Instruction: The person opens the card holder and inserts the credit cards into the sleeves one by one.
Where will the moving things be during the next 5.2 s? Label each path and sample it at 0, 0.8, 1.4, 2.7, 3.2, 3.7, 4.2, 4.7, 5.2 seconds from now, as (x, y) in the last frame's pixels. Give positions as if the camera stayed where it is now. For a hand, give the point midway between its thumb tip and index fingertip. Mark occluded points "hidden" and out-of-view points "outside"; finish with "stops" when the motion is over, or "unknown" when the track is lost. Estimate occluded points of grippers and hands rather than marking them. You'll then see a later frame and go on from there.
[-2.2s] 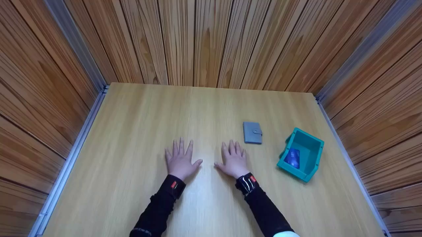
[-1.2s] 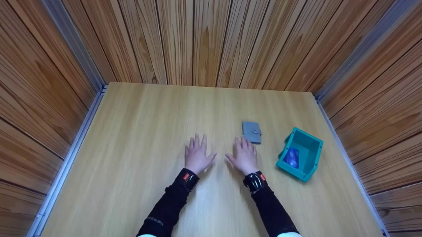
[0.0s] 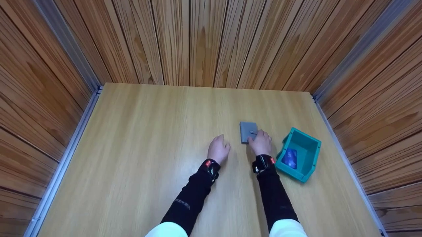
gray card holder: (249, 132) (249, 132) (245, 136) (232, 142) (224, 145) (219, 148) (216, 150) stops
left hand: (229, 139) (237, 139) (240, 144) (229, 143) (220, 145) (214, 148) (210, 152) stops
right hand: (258, 135) (260, 136) (259, 138) (245, 144) (238, 147) (231, 150) (228, 153) stops

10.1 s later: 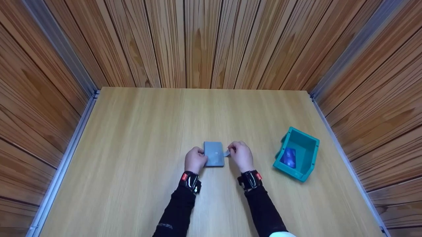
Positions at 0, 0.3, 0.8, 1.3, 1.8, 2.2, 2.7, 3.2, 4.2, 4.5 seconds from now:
left hand: (208, 156) (207, 156) (208, 156) (208, 156) (207, 156) (208, 156) (207, 153) (219, 157) (227, 161) (226, 160)

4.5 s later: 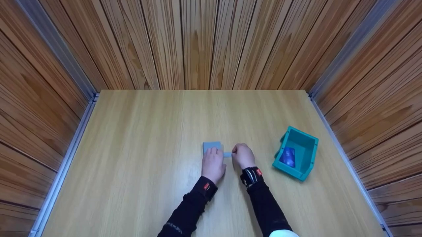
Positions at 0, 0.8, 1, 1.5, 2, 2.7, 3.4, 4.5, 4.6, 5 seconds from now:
gray card holder: (212, 153) (212, 153) (212, 152) (212, 153) (212, 155) (208, 154) (205, 154) stops
left hand: (226, 160) (224, 159) (222, 158) (216, 157) (207, 156) (197, 157) (189, 158) (188, 162) stops

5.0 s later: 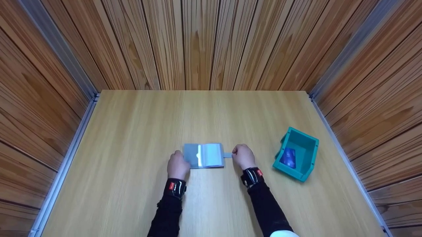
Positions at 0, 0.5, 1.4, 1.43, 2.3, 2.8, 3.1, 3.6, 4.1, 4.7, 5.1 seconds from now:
right hand: (238, 155) (238, 156) (246, 148) (247, 147) (284, 142) (295, 146) (296, 149) (295, 155) stops

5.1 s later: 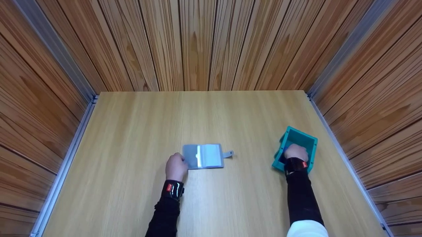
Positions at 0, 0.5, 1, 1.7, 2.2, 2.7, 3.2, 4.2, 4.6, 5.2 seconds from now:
blue credit card: (284, 156) (284, 154) (286, 153) (287, 153) (289, 153) (295, 151) (296, 141) (267, 137) (257, 138) (244, 142)
right hand: (293, 153) (293, 153) (294, 152) (296, 149) (298, 150) (304, 147) (306, 135) (277, 130) (267, 132) (253, 135)

